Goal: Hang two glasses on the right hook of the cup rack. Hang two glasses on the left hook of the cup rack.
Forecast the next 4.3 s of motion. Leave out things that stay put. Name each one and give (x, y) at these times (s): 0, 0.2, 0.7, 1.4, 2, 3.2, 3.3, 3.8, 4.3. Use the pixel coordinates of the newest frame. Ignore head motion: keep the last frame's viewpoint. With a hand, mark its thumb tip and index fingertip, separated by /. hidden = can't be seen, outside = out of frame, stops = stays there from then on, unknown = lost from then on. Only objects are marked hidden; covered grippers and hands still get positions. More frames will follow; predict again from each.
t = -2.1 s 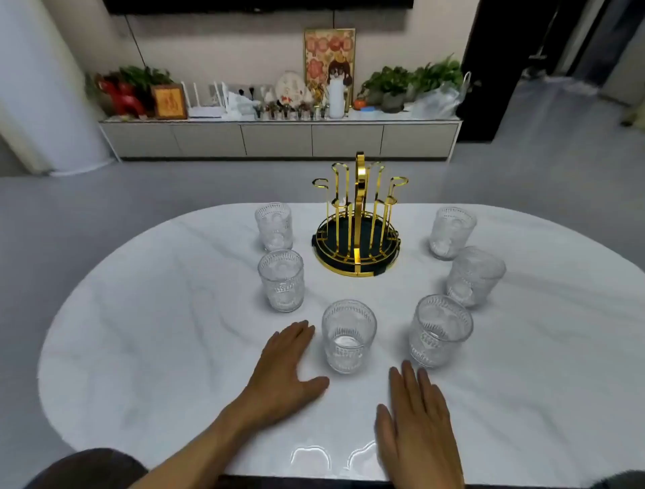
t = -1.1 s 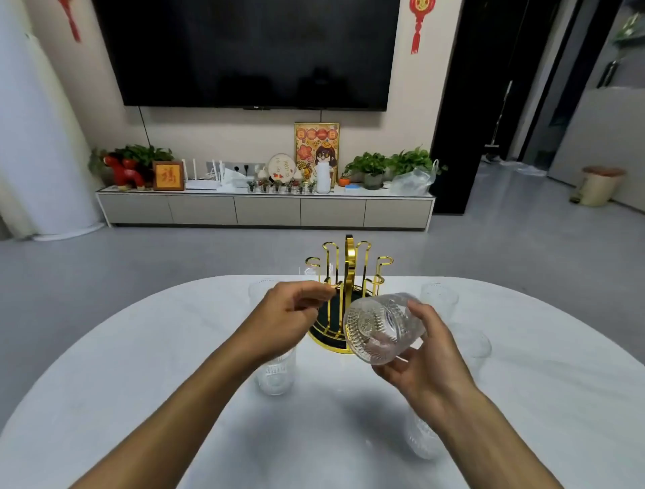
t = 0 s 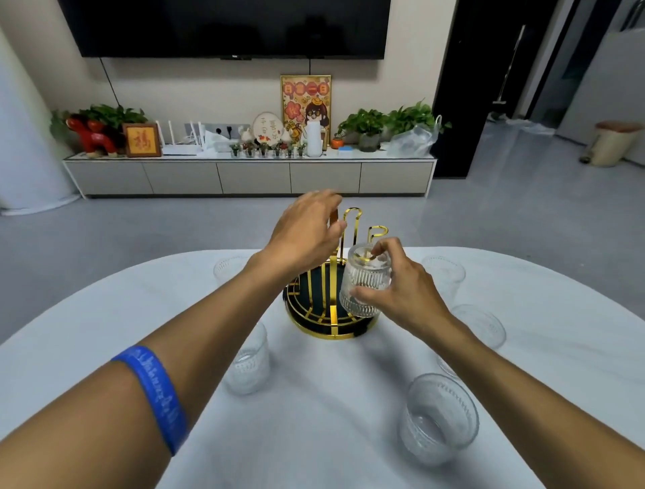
clear ribbed glass: (438, 418) (438, 418) (446, 383) (398, 206) (385, 247) (384, 241) stops
clear ribbed glass: (476, 333) (476, 333) (476, 333) (476, 333) (476, 333) (444, 332) (437, 322) (406, 198) (352, 179)
left hand: (346, 219)/(342, 194) (417, 351)/(404, 291) (491, 443)/(454, 339) (344, 214)/(339, 194) (344, 214)/(338, 192) (445, 366)/(403, 289) (432, 343)/(389, 275) (369, 200)/(358, 173) (339, 236)/(341, 208)
right hand: (351, 288)/(374, 253) (422, 299)/(441, 281) (487, 369)/(468, 387) (388, 213)/(399, 180) (382, 258)/(376, 227) (449, 328)/(433, 301) (448, 318)/(425, 284) (378, 212)/(397, 142) (339, 187)/(363, 150)

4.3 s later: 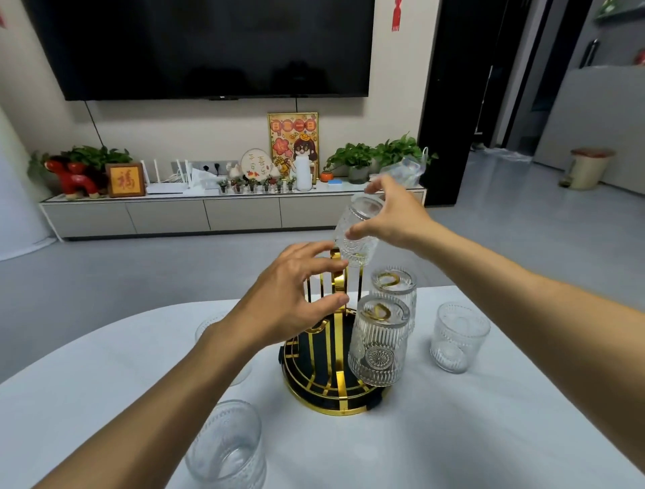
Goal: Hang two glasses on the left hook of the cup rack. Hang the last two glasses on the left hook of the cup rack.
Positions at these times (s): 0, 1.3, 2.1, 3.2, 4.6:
clear ribbed glass: (360, 228) (371, 278) stops
clear ribbed glass: (458, 337) (457, 336) (307, 392) (311, 365) (313, 363)
clear ribbed glass: (228, 448) (228, 448) (228, 448) (228, 448) (225, 302)
left hand: (347, 294)/(347, 259) (371, 388)/(371, 324) (291, 350)/(269, 304) (335, 365)/(297, 317) (187, 273)/(188, 274)
right hand: (342, 234)/(365, 190) (435, 337)/(457, 296) (380, 306)/(352, 296) (356, 296)/(329, 251) (331, 243)/(333, 240)

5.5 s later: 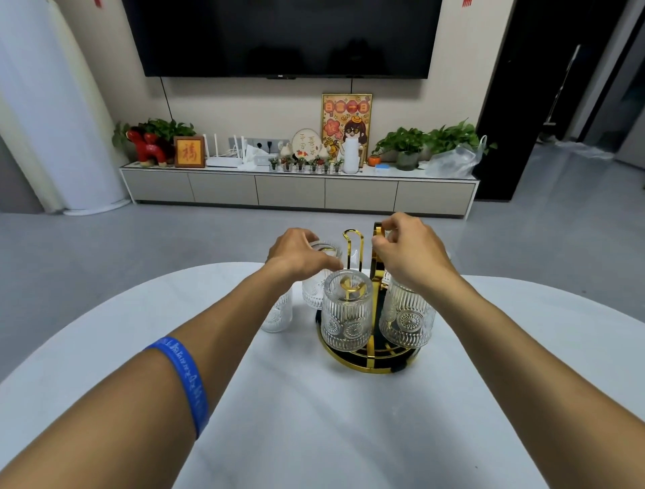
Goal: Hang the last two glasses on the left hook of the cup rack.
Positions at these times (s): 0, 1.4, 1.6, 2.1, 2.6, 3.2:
clear ribbed glass: (278, 312) (267, 345) (275, 318) (319, 195) (349, 211) (355, 247)
left hand: (345, 264)/(316, 240) (279, 386)/(256, 306) (262, 345)/(235, 275) (324, 186)/(292, 162) (368, 212)/(345, 178) (363, 245)/(347, 215)
right hand: (376, 233)/(381, 223) (267, 325)/(306, 290) (278, 302)/(315, 265) (377, 232)/(384, 224) (377, 237)/(372, 213) (376, 236)/(371, 216)

